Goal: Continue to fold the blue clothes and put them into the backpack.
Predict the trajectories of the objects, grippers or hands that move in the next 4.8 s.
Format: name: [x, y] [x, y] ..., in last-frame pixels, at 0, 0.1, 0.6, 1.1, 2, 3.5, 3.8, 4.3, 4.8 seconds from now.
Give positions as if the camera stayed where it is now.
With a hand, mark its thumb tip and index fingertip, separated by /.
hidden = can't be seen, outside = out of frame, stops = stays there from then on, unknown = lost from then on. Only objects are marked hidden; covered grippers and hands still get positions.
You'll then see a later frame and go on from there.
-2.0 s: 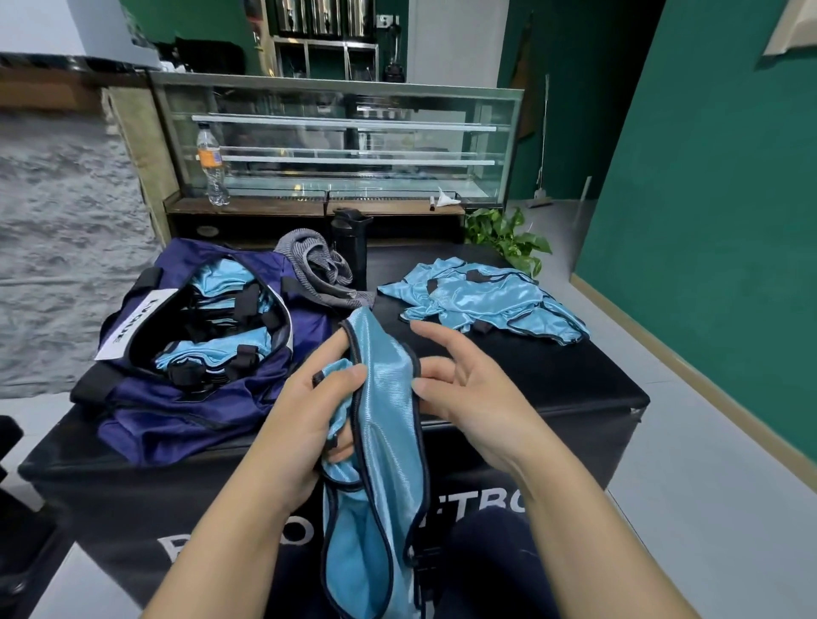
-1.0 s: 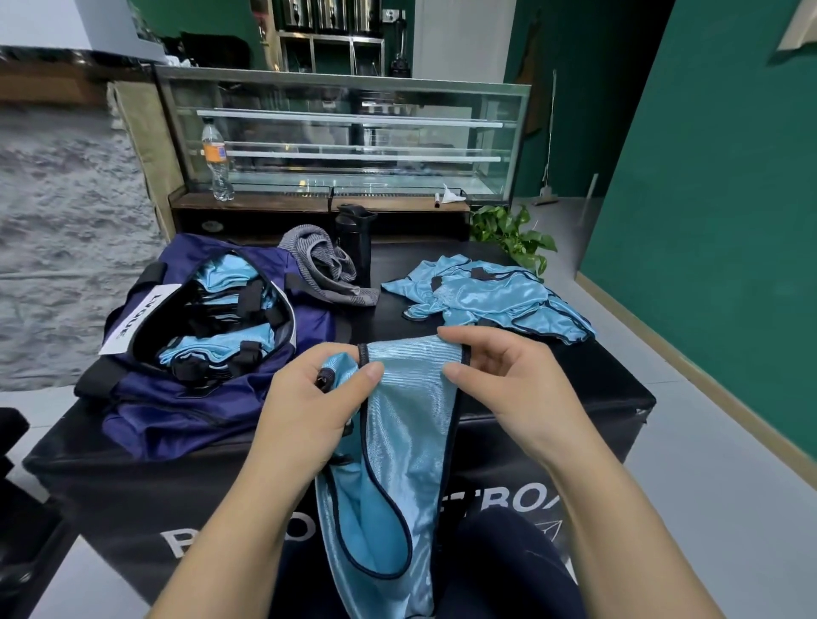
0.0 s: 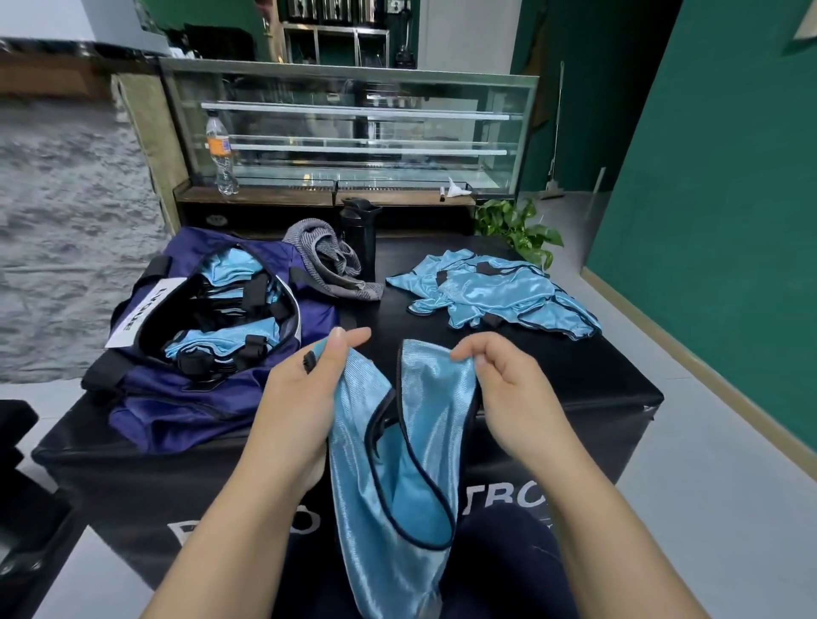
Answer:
light blue vest with black trim: [398, 472] [396, 473] [402, 472] [433, 485] [412, 489] [447, 415] [416, 392] [437, 343] [408, 350]
left hand: [343, 327]/[376, 332] [354, 328]/[385, 328] [368, 360]/[385, 364] [440, 432]/[466, 408] [439, 384]/[415, 367] [450, 285]/[420, 295] [483, 200]/[446, 218] [428, 159]/[386, 172] [423, 163]/[410, 171]
right hand: [481, 360]/[448, 369] [465, 374]/[428, 384] [435, 372]/[444, 371] [454, 354]/[449, 347] [437, 368]/[411, 365] [495, 271]/[493, 268] [506, 210]/[485, 213] [445, 150]/[460, 176] [471, 170]/[458, 169]

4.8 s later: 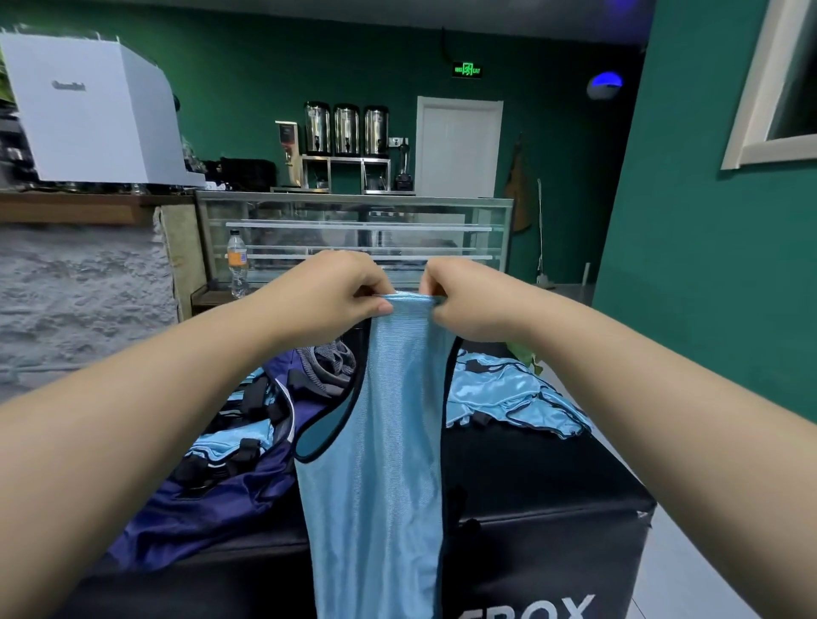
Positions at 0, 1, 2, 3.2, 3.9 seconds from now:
light blue vest with black trim: [383, 459] [415, 458] [413, 462] [412, 417] [407, 447]
left hand: [395, 302]/[386, 306] [421, 345]/[421, 351] [371, 367]/[372, 369] [361, 386]/[380, 379] [366, 424]/[378, 413]
right hand: [435, 305]/[424, 305] [407, 281]/[412, 296] [513, 172]/[506, 193] [433, 307]/[434, 312] [421, 350]/[424, 352]

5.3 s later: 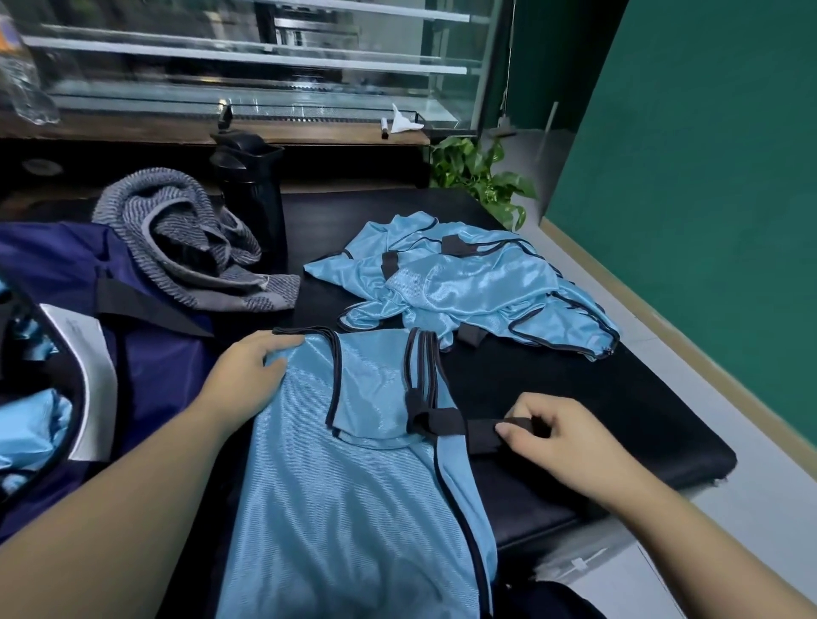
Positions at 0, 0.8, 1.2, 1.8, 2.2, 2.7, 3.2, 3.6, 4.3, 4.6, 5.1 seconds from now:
light blue vest with black trim: [357, 472] [360, 476] [353, 476] [355, 470] [358, 464] [364, 428] [372, 520] [393, 522] [375, 525] [368, 527] [352, 536]
left hand: [279, 355]/[300, 336] [278, 353]/[300, 332] [279, 355]/[302, 334] [285, 347]/[280, 339] [301, 348]/[271, 352] [245, 262]/[258, 266] [224, 481]/[273, 479] [405, 487]/[409, 419] [312, 521]/[250, 531] [268, 527]/[245, 569] [221, 514]/[199, 555]
right hand: [494, 428]/[530, 441] [481, 413]/[505, 420] [490, 420]/[470, 425] [393, 349]/[423, 343] [404, 365]/[433, 365] [415, 289]/[428, 292] [477, 423]/[453, 390] [489, 483]/[479, 447] [469, 485]/[472, 458] [470, 487]/[473, 466] [490, 453]/[491, 447]

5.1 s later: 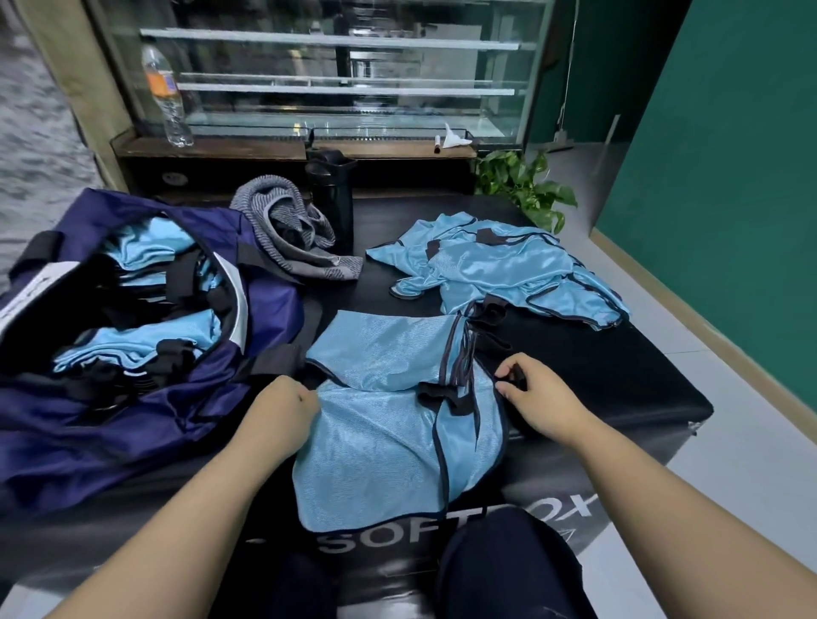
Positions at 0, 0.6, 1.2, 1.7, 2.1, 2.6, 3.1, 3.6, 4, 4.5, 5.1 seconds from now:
light blue vest with black trim: [393, 419] [403, 419] [414, 422] [416, 421] [414, 420] [413, 420] [414, 423] [408, 429] [407, 424] [398, 387] [393, 435]
left hand: [310, 393]/[301, 403] [416, 432]/[418, 400] [413, 433]/[414, 399] [407, 408]/[414, 393] [384, 396]/[386, 376] [387, 395]/[397, 398] [409, 407]/[414, 408] [364, 325]/[363, 316] [366, 336]/[356, 334] [341, 279]/[342, 277] [320, 486]/[320, 477]
right hand: [498, 382]/[498, 377] [438, 410]/[444, 387] [525, 395]/[509, 373] [503, 386]/[502, 388] [487, 384]/[469, 350] [483, 388]/[468, 371] [486, 373]/[479, 394] [451, 326]/[443, 314] [460, 342]/[465, 328] [472, 295]/[474, 285] [460, 496]/[476, 473]

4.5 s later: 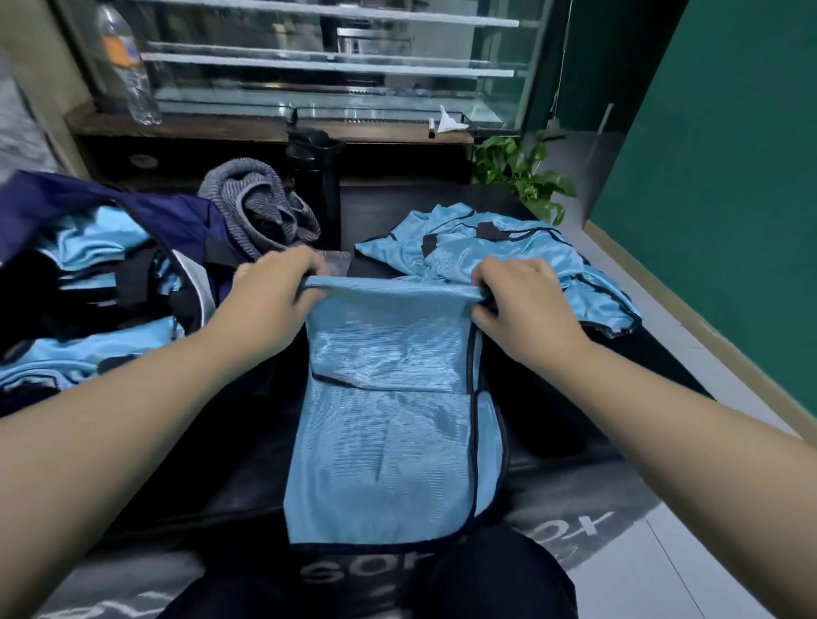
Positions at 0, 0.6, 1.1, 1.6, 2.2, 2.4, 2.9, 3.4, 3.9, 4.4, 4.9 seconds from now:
light blue vest with black trim: [393, 411] [389, 473] [393, 464] [413, 458] [421, 432] [426, 425] [431, 413] [407, 415] [409, 407] [380, 435] [206, 529]
left hand: [326, 283]/[327, 282] [300, 541]/[300, 529] [373, 405]/[375, 374] [372, 391]/[358, 384] [350, 435]/[382, 434] [362, 466]/[392, 445] [370, 436]/[386, 422] [343, 402]/[345, 417] [366, 376]/[332, 396] [340, 389]/[332, 405] [224, 461]/[159, 414]
right hand: [478, 303]/[482, 292] [470, 551]/[486, 518] [466, 426]/[518, 411] [480, 389]/[488, 380] [410, 381]/[407, 333] [487, 429]/[468, 423] [483, 501]/[471, 430] [471, 392]/[468, 422] [472, 376]/[481, 398] [440, 404]/[446, 363] [195, 461]/[209, 387]

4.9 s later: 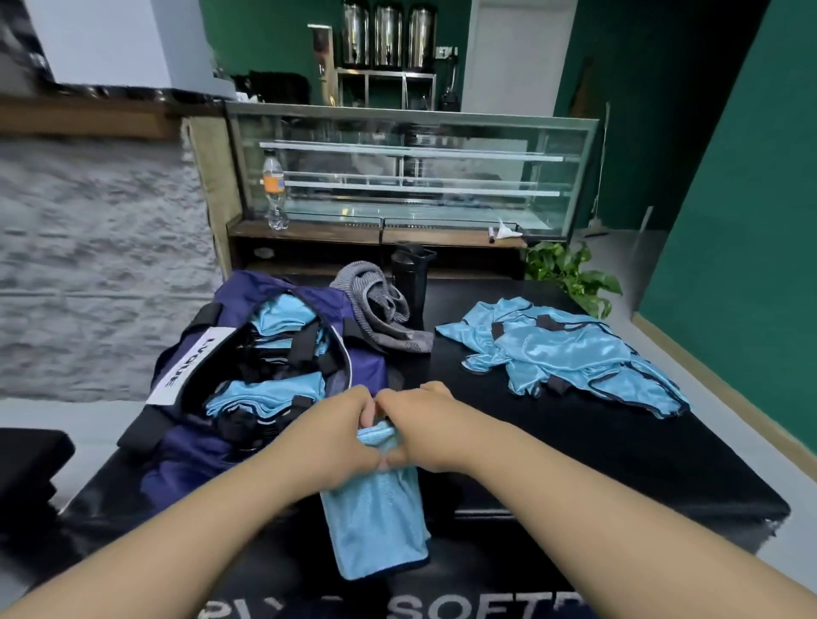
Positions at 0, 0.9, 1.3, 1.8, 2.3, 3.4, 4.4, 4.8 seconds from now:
light blue vest with black trim: [377, 508] [275, 371] [276, 386] [277, 401] [264, 389] [269, 393] stops
light blue vest with black trim: [564, 354] [564, 354] [564, 354] [564, 354] [564, 354] [564, 354] [560, 351] [556, 376]
left hand: [395, 460]/[364, 424] [212, 346]/[192, 335] unknown
right hand: [372, 461]/[377, 415] [318, 355]/[329, 348] [307, 382]/[302, 391] [274, 430]/[290, 392] [297, 413]/[296, 379] [534, 370]/[540, 363] [531, 377]/[540, 378] [517, 436]/[517, 446]

